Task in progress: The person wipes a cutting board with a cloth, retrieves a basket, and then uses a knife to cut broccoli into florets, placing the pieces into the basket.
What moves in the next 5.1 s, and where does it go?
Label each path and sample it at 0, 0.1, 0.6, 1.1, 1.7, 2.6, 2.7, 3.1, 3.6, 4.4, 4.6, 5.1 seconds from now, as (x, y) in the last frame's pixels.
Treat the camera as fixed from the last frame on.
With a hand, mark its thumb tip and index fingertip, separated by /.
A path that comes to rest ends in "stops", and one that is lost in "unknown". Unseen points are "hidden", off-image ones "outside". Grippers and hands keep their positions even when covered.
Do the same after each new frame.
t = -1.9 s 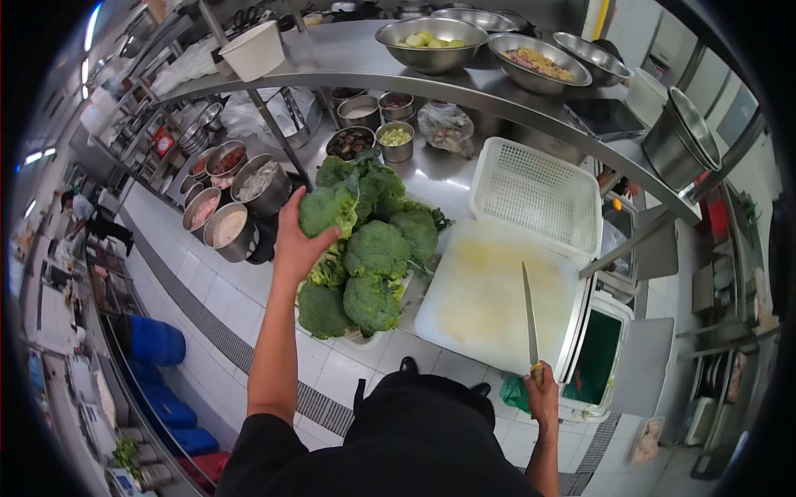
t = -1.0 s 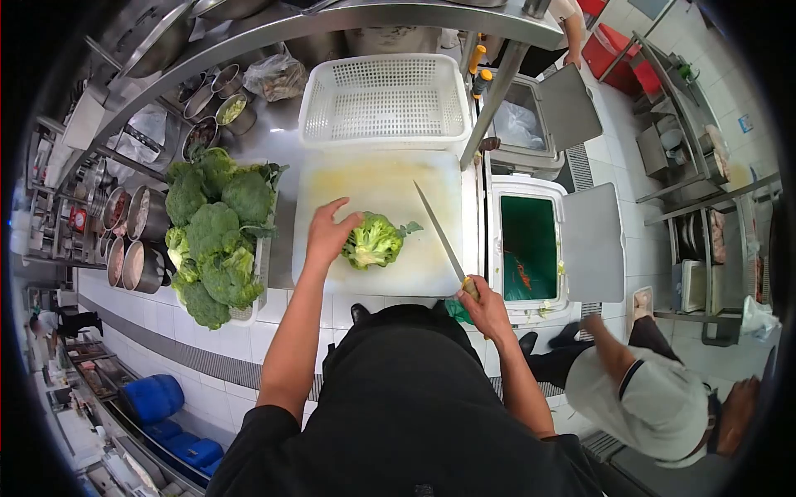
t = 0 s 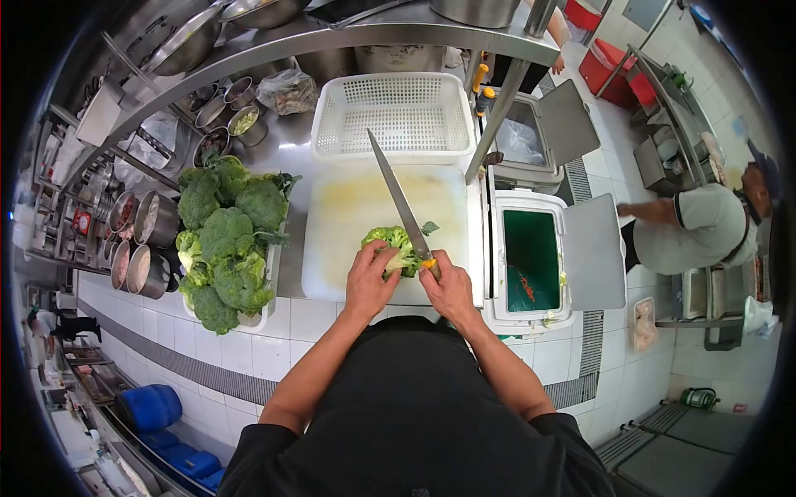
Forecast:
yellow-handled kitchen knife: (408, 217) (402, 218) (403, 209) (383, 210) (384, 208) (373, 208) (391, 195) (372, 206) (371, 208) (362, 208) (388, 203) (354, 221)
broccoli head: (393, 248) (394, 249) (393, 244) (380, 241) (371, 244) (371, 241) (370, 243) (366, 243) (358, 243) (354, 241) (351, 243) (361, 244)
left hand: (396, 271)/(395, 250) (398, 272)/(396, 250) (397, 263)/(390, 244) (381, 251)/(364, 241) (371, 251)/(354, 262) (372, 261)/(361, 243) (369, 258)/(353, 246) (368, 253)/(348, 250) (352, 241)/(345, 256) (351, 251)/(343, 238) (341, 251)/(334, 239) (358, 264)/(357, 249)
right hand: (423, 268)/(431, 259) (421, 266)/(428, 260) (418, 249)/(426, 246) (400, 257)/(408, 248) (398, 248)/(407, 243) (389, 250)/(397, 242) (400, 237)/(408, 230) (388, 256)/(397, 247) (387, 252)/(396, 245) (376, 245)/(383, 238) (394, 236)/(398, 231) (375, 257)/(383, 246)

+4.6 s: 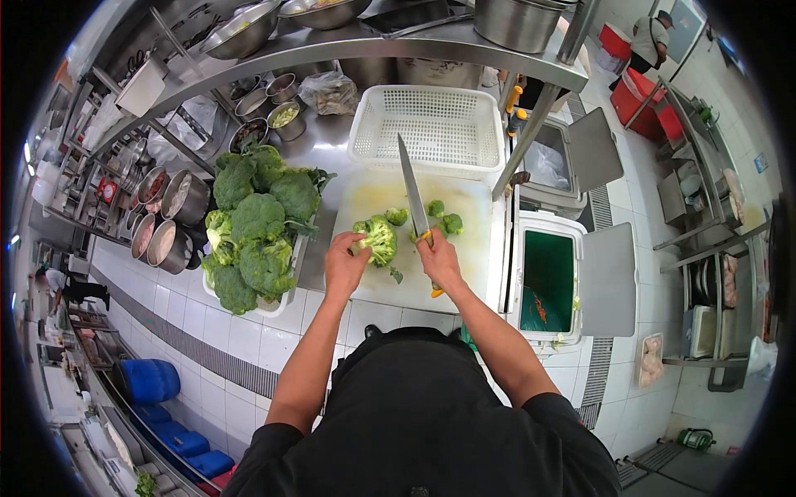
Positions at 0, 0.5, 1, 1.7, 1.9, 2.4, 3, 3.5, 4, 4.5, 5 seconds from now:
yellow-handled kitchen knife: (417, 209) (383, 222) (408, 207) (391, 227) (390, 229) (409, 212) (421, 290) (410, 281) (382, 278) (548, 290) (555, 313)
broccoli head: (378, 242) (387, 245) (381, 249) (392, 260) (392, 258) (389, 247) (393, 255) (393, 255) (390, 256) (390, 256) (383, 258)
broccoli stalk piece: hidden hidden hidden hidden hidden hidden hidden (382, 271) (342, 259) (501, 259) hidden
left hand: (367, 249)/(362, 237) (383, 263)/(383, 249) (364, 255)/(353, 246) (386, 283)/(384, 263) (387, 279)/(389, 259) (378, 278)/(373, 261) (387, 277)/(374, 261) (387, 278)/(376, 262) (346, 266)/(330, 253) (461, 275)/(457, 238) (390, 246)/(377, 222)
right hand: (419, 241)/(424, 237) (400, 258)/(408, 249) (419, 247)/(427, 244) (412, 269)/(419, 258) (411, 271)/(419, 259) (421, 252)/(430, 247) (455, 330)/(466, 319) (425, 297)/(431, 294) (407, 312)/(416, 303) (537, 323)/(538, 325) (546, 333)/(545, 337)

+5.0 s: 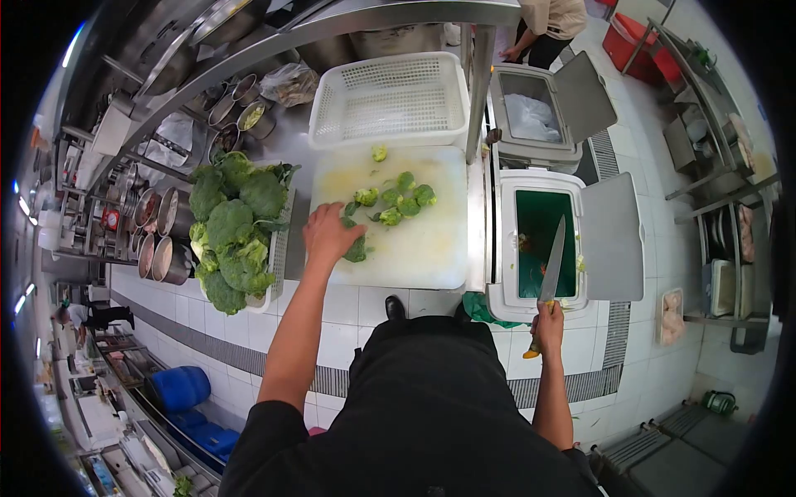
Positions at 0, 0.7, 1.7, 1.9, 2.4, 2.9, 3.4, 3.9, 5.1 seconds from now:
yellow-handled kitchen knife: (550, 280) (546, 296) (534, 286) (533, 289) (530, 277) (522, 271) (481, 262) (466, 260) (434, 270)
broccoli head: (352, 242) (347, 243) (347, 243) (347, 243) (347, 243) (347, 243) (347, 241) (364, 198) (392, 218)
bunch of small broccoli florets: (408, 195) (408, 195) (408, 108) (402, 97) stops
left hand: (358, 229)/(341, 206) (412, 176)/(418, 156) (398, 125)/(396, 108) (385, 140)/(388, 131) (375, 171)/(376, 157) (378, 161)/(376, 129) (335, 257)/(345, 220) (349, 199)/(335, 191) (392, 233)/(381, 209)
right hand: (541, 302)/(540, 307) (533, 317)/(532, 321) (519, 313)/(519, 317) (519, 316)/(519, 320) (518, 307)/(519, 311) (510, 303)/(513, 308) (483, 298)/(493, 297) (473, 297)/(487, 293) (452, 314)/(468, 308)

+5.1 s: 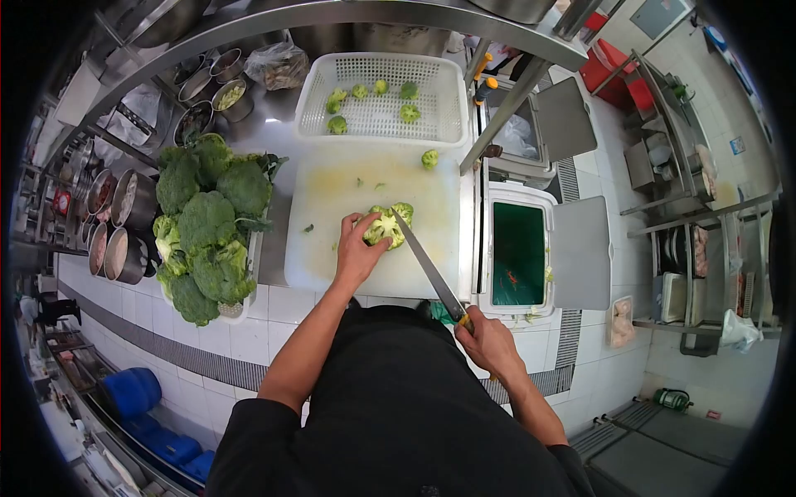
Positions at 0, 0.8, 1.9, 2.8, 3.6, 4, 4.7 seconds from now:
yellow-handled kitchen knife: (439, 283) (394, 229) (416, 282) (414, 281) (394, 278) (382, 265) (467, 289)
broccoli crown chunk: hidden (376, 228) (357, 220) (329, 223) (327, 223) (317, 231) (332, 229)
left hand: (389, 241)/(377, 215) (389, 237)/(375, 213) (349, 235)/(349, 201) (325, 231)/(329, 201) (321, 232)/(323, 212) (314, 237)/(314, 216) (367, 182)/(366, 169)
right hand: (459, 327)/(471, 320) (411, 266)/(424, 263) (444, 320)/(453, 312) (438, 309)/(448, 303) (415, 303)/(427, 296) (409, 291)/(418, 283) (479, 328)/(485, 330)

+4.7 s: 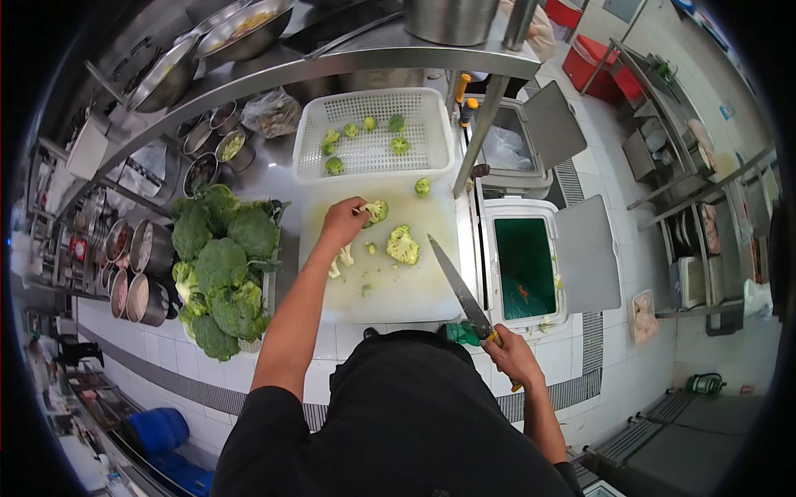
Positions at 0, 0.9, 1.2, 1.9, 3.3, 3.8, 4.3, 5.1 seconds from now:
yellow-handled kitchen knife: (470, 307) (487, 304) (478, 300) (469, 296) (486, 281) (449, 295) (424, 297) (434, 309)
broccoli head: (402, 246) (402, 246) (402, 246) (402, 246) (370, 257) (378, 244) (379, 242) (372, 247)
broccoli crown chunk: (336, 265) (336, 265) (336, 265) (340, 209) hidden hidden hidden hidden
left hand: (366, 217)/(363, 205) (411, 203)/(418, 186) (364, 154)/(358, 120) (335, 221)/(334, 189) (362, 269)/(368, 257) (371, 256)/(371, 241) (377, 255)/(374, 233) (358, 265)/(359, 247)
right hand: (485, 342)/(492, 344) (495, 341)/(501, 340) (488, 336)/(497, 336) (480, 328)/(490, 329) (479, 305)/(490, 303) (458, 327)/(470, 323) (443, 332)/(454, 328) (454, 342)/(468, 340)

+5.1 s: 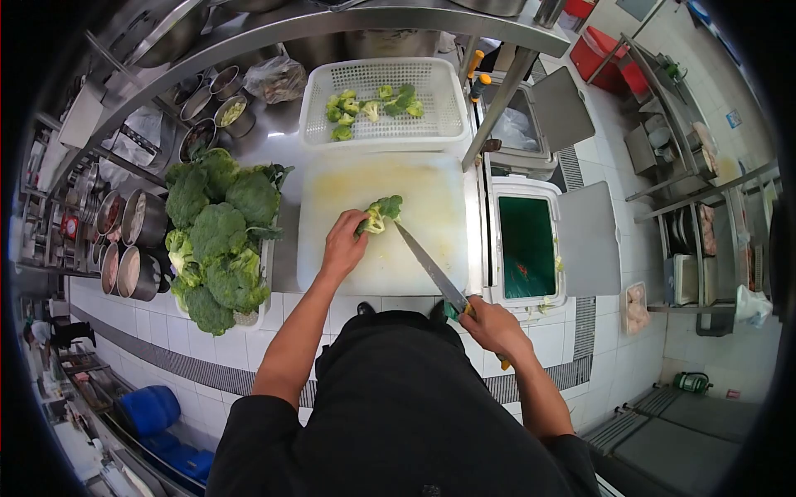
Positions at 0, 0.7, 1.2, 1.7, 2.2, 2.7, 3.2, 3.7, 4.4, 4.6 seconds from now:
yellow-handled kitchen knife: (443, 282) (424, 268) (437, 270) (431, 264) (478, 290) (484, 282) (468, 252) (421, 254) (450, 256) (462, 252)
broccoli head: (378, 216) (388, 210) (390, 207) (387, 210) (388, 206) (403, 92) hidden hidden hidden hidden
broccoli head: (187, 196) (187, 196) (187, 196) (187, 196) (187, 196) (187, 196) (187, 196) (187, 196) (177, 176) (228, 141)
left hand: (363, 234)/(365, 215) (356, 236)/(362, 218) (378, 212)/(381, 197) (372, 216)/(375, 203) (375, 219)/(388, 195) (404, 108)/(404, 77) (388, 201)/(388, 190) (161, 258)/(152, 253) (176, 176)/(160, 161) (209, 151)/(208, 127)
right hand: (463, 316)/(475, 315) (448, 301)/(459, 293) (455, 305)/(467, 299) (451, 297)/(463, 291) (489, 329)/(500, 329) (490, 321)/(502, 321) (473, 295)/(483, 287) (440, 289)/(447, 279) (462, 294)/(470, 285) (470, 291)/(479, 282)

